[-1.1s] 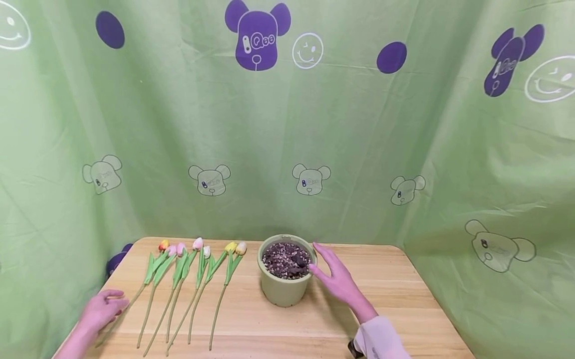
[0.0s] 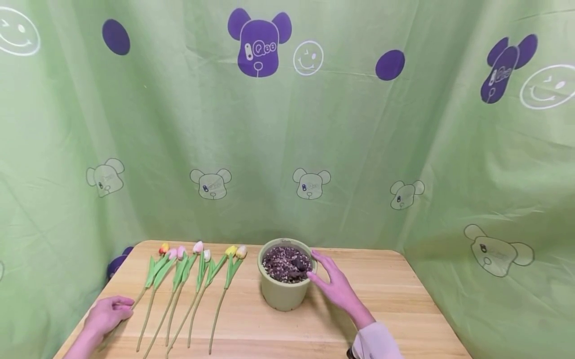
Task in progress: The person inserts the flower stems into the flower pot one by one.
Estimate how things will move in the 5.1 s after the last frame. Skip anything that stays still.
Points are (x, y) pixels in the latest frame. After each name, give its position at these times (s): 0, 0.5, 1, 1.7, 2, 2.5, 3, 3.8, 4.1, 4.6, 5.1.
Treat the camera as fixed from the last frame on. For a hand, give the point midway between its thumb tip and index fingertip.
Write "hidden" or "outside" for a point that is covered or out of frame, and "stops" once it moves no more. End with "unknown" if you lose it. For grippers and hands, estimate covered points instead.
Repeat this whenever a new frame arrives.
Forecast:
red and yellow tulip: (145, 288) (145, 288) (148, 278) (173, 264) (191, 259) (228, 245) (252, 229) (267, 211) (273, 213) (289, 214) (300, 216)
left hand: (150, 304) (151, 303) (156, 293) (182, 283) (200, 278) (237, 266) (263, 249) (282, 233) (289, 232) (307, 232) (316, 232)

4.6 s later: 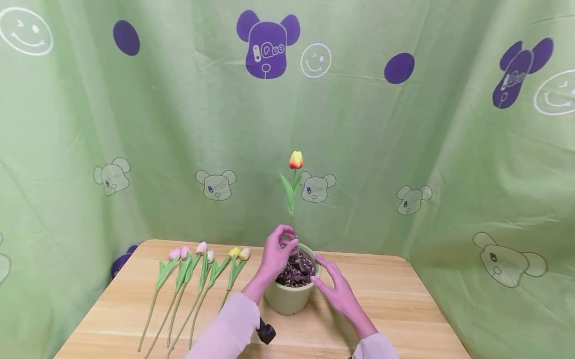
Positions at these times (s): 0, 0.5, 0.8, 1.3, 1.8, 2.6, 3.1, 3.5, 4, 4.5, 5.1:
red and yellow tulip: (294, 216) (304, 219) (307, 222) (312, 225) (320, 231) (320, 237) (320, 238) (319, 233) (323, 232) stops
left hand: (311, 235) (320, 236) (322, 237) (324, 239) (329, 251) (327, 255) (327, 257) (327, 254) (328, 252) (326, 246) (287, 235)

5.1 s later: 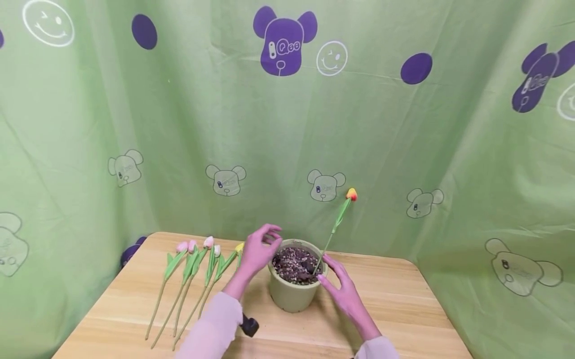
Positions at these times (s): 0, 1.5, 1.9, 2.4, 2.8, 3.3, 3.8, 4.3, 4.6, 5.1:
pink tulip: (165, 280) (165, 280) (166, 283) (167, 281) (166, 283) (168, 282) (178, 271) (198, 258) (218, 245) (253, 230)
left hand: (296, 234) (171, 286) (174, 291) (177, 292) (177, 292) (178, 292) (190, 284) (212, 272) (233, 260) (268, 246)

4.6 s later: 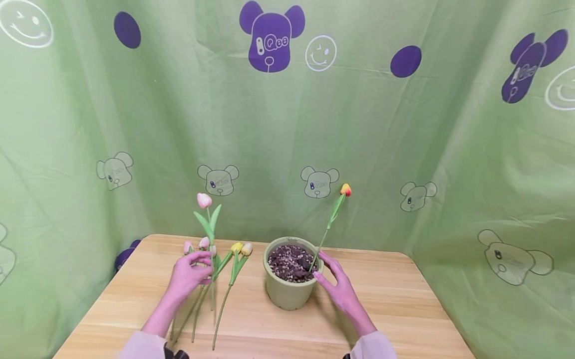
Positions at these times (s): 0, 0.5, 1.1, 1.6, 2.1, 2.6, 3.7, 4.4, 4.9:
pink tulip: (212, 246) (246, 230) (268, 211) (285, 204) (296, 207) (302, 211) (309, 221) stops
left hand: (228, 260) (262, 245) (286, 226) (304, 223) (312, 224) (316, 226) (319, 234) stops

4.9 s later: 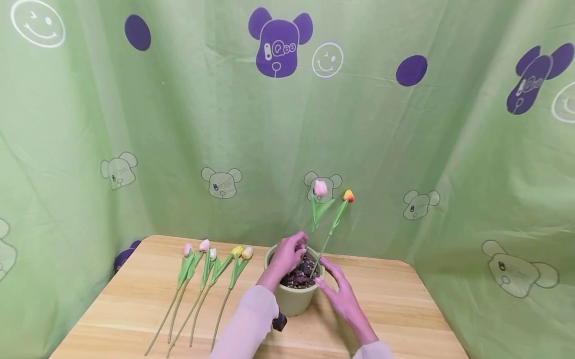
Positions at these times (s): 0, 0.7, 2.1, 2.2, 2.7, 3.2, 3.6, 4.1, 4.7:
left hand: (321, 244) (320, 242) (291, 233) (284, 234) (249, 244) (211, 263) (190, 281) (191, 292) (191, 294)

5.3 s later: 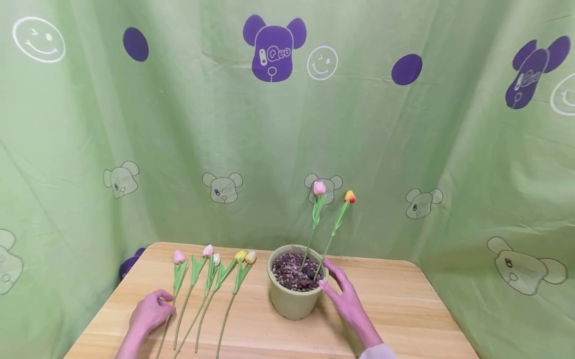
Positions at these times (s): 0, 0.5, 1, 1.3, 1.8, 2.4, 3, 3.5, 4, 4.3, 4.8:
pale pink tulip: (174, 298) (175, 298) (176, 298) (177, 296) (178, 281) (181, 271) (198, 264) (216, 251) (252, 234) (267, 223) (279, 213)
left hand: (189, 302) (187, 308) (187, 303) (190, 299) (193, 292) (196, 284) (212, 275) (232, 267) (265, 250) (280, 239) (294, 228)

